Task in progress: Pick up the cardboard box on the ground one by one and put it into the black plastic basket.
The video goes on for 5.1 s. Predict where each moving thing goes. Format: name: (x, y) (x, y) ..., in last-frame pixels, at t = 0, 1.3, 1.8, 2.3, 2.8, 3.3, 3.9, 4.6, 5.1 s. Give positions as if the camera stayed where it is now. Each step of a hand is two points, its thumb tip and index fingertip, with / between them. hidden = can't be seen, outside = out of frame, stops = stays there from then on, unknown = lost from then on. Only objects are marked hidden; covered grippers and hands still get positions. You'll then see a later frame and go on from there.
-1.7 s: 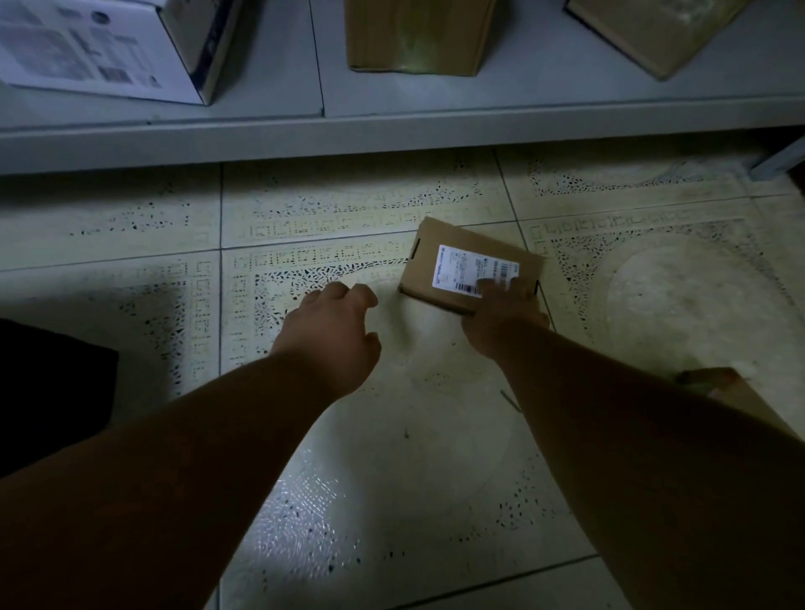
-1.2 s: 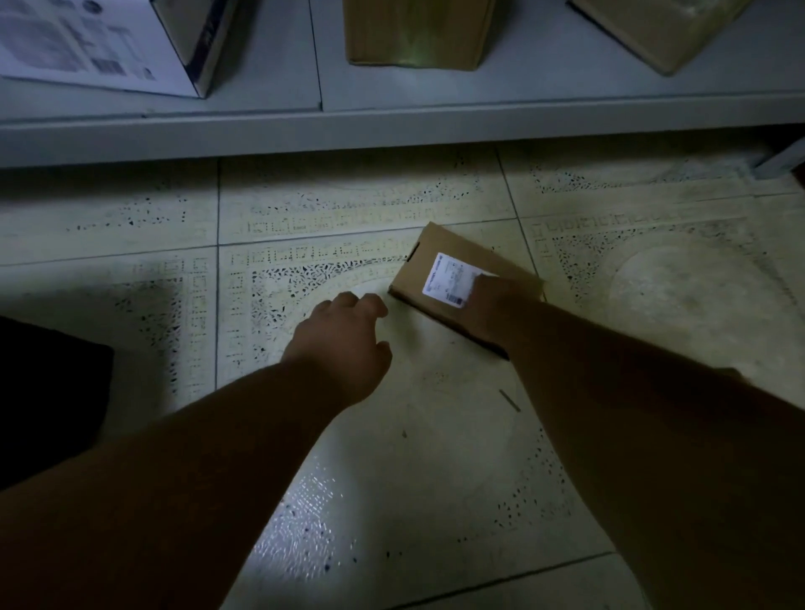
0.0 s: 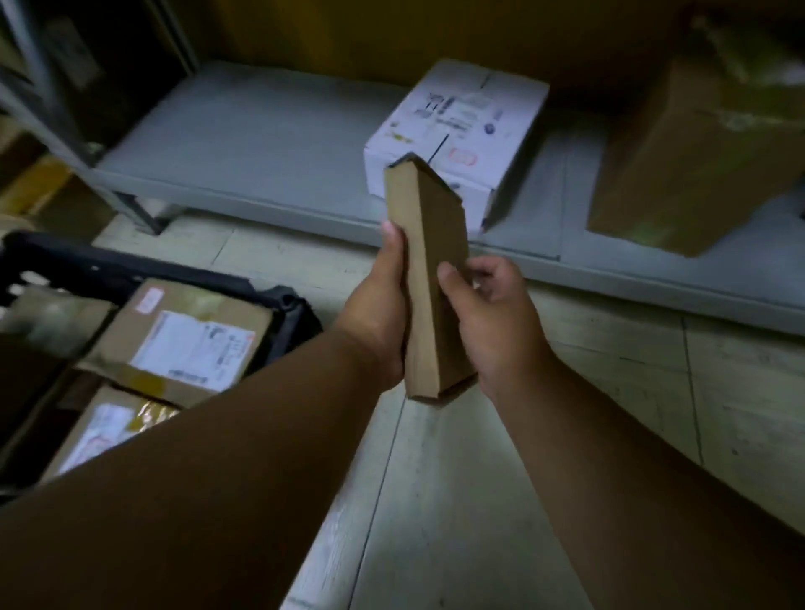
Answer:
flat brown cardboard box with white label: (429, 277) outside (115, 360) (113, 376) (96, 363) (89, 388) stops
left hand: (407, 222)/(450, 268) outside outside outside outside outside outside unknown
right hand: (440, 261)/(455, 264) outside outside/(63, 369) (47, 396)/(80, 405) (0, 372)/(16, 359) outside outside unknown

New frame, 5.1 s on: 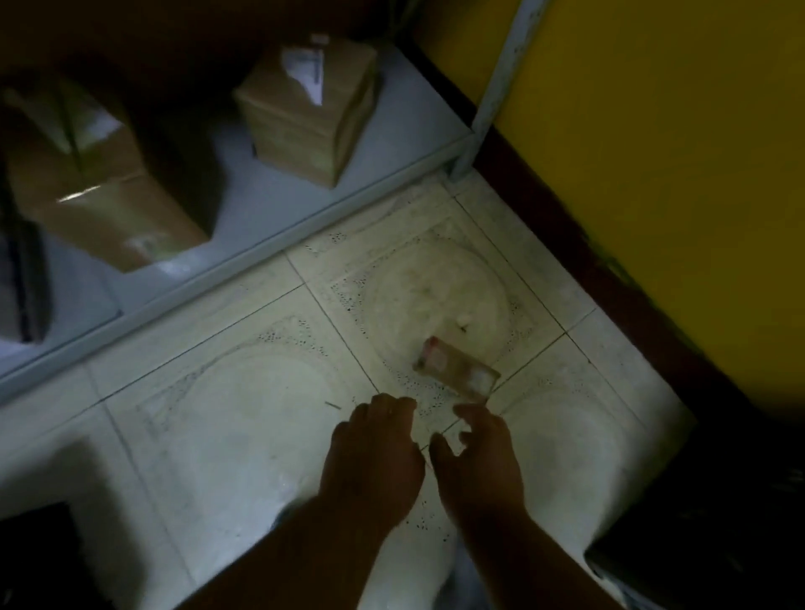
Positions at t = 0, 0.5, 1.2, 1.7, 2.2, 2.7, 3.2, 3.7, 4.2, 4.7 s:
narrow cardboard box with yellow and red tape: (457, 370) (457, 370) (301, 332) outside outside outside outside outside outside outside
left hand: (424, 434)/(414, 386) (446, 362)/(418, 343) (271, 257)/(271, 255) outside outside outside outside outside outside outside
right hand: (432, 429)/(453, 399) (472, 384)/(488, 382) (302, 338)/(315, 343) outside outside outside outside outside outside outside

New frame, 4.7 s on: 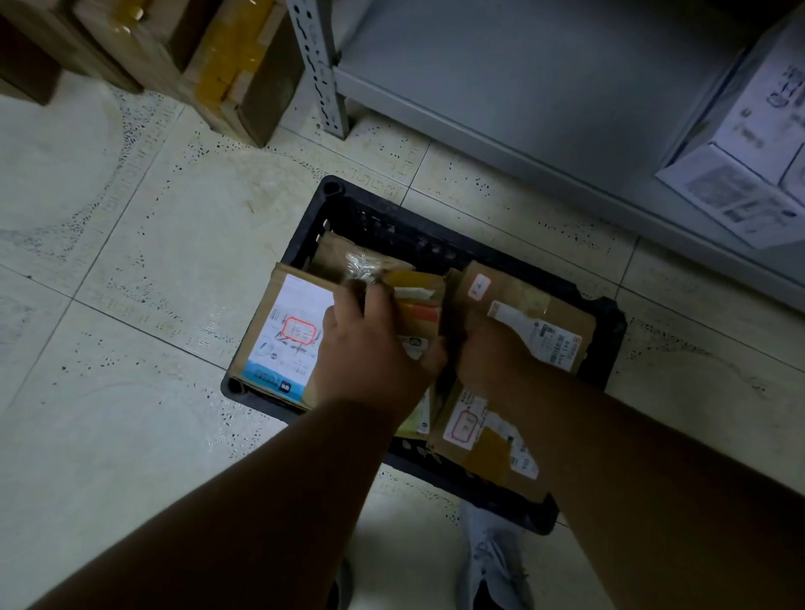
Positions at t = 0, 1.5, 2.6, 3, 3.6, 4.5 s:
narrow cardboard box with yellow and red tape: (410, 358) (409, 424) (426, 413) (415, 420) (394, 410) (419, 418)
left hand: (444, 339)/(391, 291) (404, 460)/(397, 376) (394, 436)/(387, 403) (374, 439)/(372, 412) (361, 432)/(351, 418) (377, 429)/(374, 415)
right hand: (445, 341)/(444, 336) (428, 406)/(439, 394) (396, 452)/(433, 402) (460, 470)/(447, 449) (386, 460)/(401, 434) (415, 444)/(435, 420)

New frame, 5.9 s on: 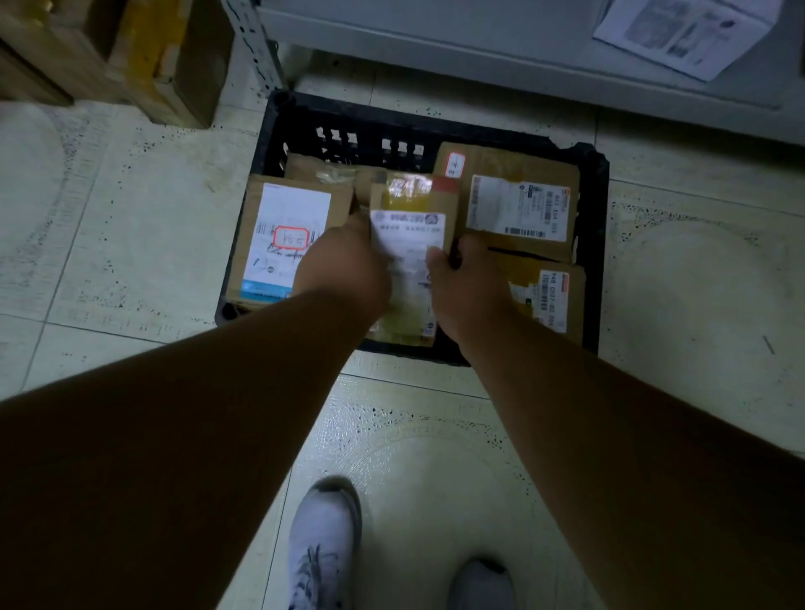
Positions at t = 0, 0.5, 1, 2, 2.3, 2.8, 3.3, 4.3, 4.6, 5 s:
narrow cardboard box with yellow and red tape: (410, 258) (417, 262) (418, 235) (545, 244) (603, 233) (612, 218) (566, 175) (597, 166) (613, 154) (598, 141)
cardboard box with white and blue label: (289, 241) (289, 241) (289, 241) (403, 228) (464, 242) (495, 244) (545, 326) (537, 319) stops
wide cardboard box with white label and small red sticker: (508, 201) (508, 201) (508, 201) (508, 201) (508, 201) (508, 201) (508, 201) (475, 180) (473, 175) (449, 141)
left hand: (381, 243)/(377, 234) (381, 251)/(383, 234) (370, 215)/(384, 207) (471, 264)/(396, 201) (527, 290)/(462, 230) (484, 264)/(463, 242) (467, 284)/(461, 297) (459, 197)/(441, 201) (462, 183)/(433, 199) (449, 157)/(402, 129)
right hand: (432, 240)/(434, 246) (440, 255)/(445, 255) (415, 232)/(458, 218) (548, 225)/(560, 227) (609, 218)/(607, 220) (628, 200)/(596, 205) (583, 146)/(563, 170) (623, 143)/(590, 164) (646, 138)/(597, 157) (622, 120)/(592, 130)

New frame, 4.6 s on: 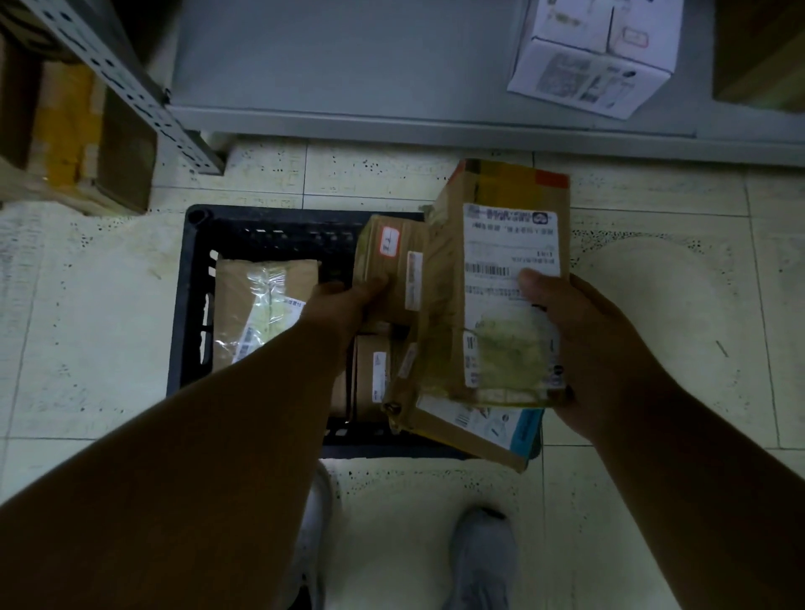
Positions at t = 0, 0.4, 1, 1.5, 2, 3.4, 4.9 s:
narrow cardboard box with yellow and red tape: (503, 284) (479, 290) (407, 329) (375, 317) (396, 318) (341, 314) (378, 308)
cardboard box with white and blue label: (468, 421) (468, 421) hidden hidden hidden (432, 345) (448, 284)
wide cardboard box with white label and small red sticker: (395, 270) (354, 264) (228, 292) (240, 353) (208, 338) (226, 343) (226, 343)
left hand: (386, 281)/(365, 288) (359, 277)/(314, 246) (179, 214)/(185, 196) (263, 297)/(253, 248) (299, 376)/(292, 300) (340, 321)/(364, 312) (376, 310)/(377, 299)
right hand: (523, 284)/(495, 275) (494, 279)/(476, 272) (410, 319)/(414, 301) (374, 304)/(386, 293) (401, 306)/(410, 294) (464, 341)/(490, 338) (413, 291)/(408, 311)

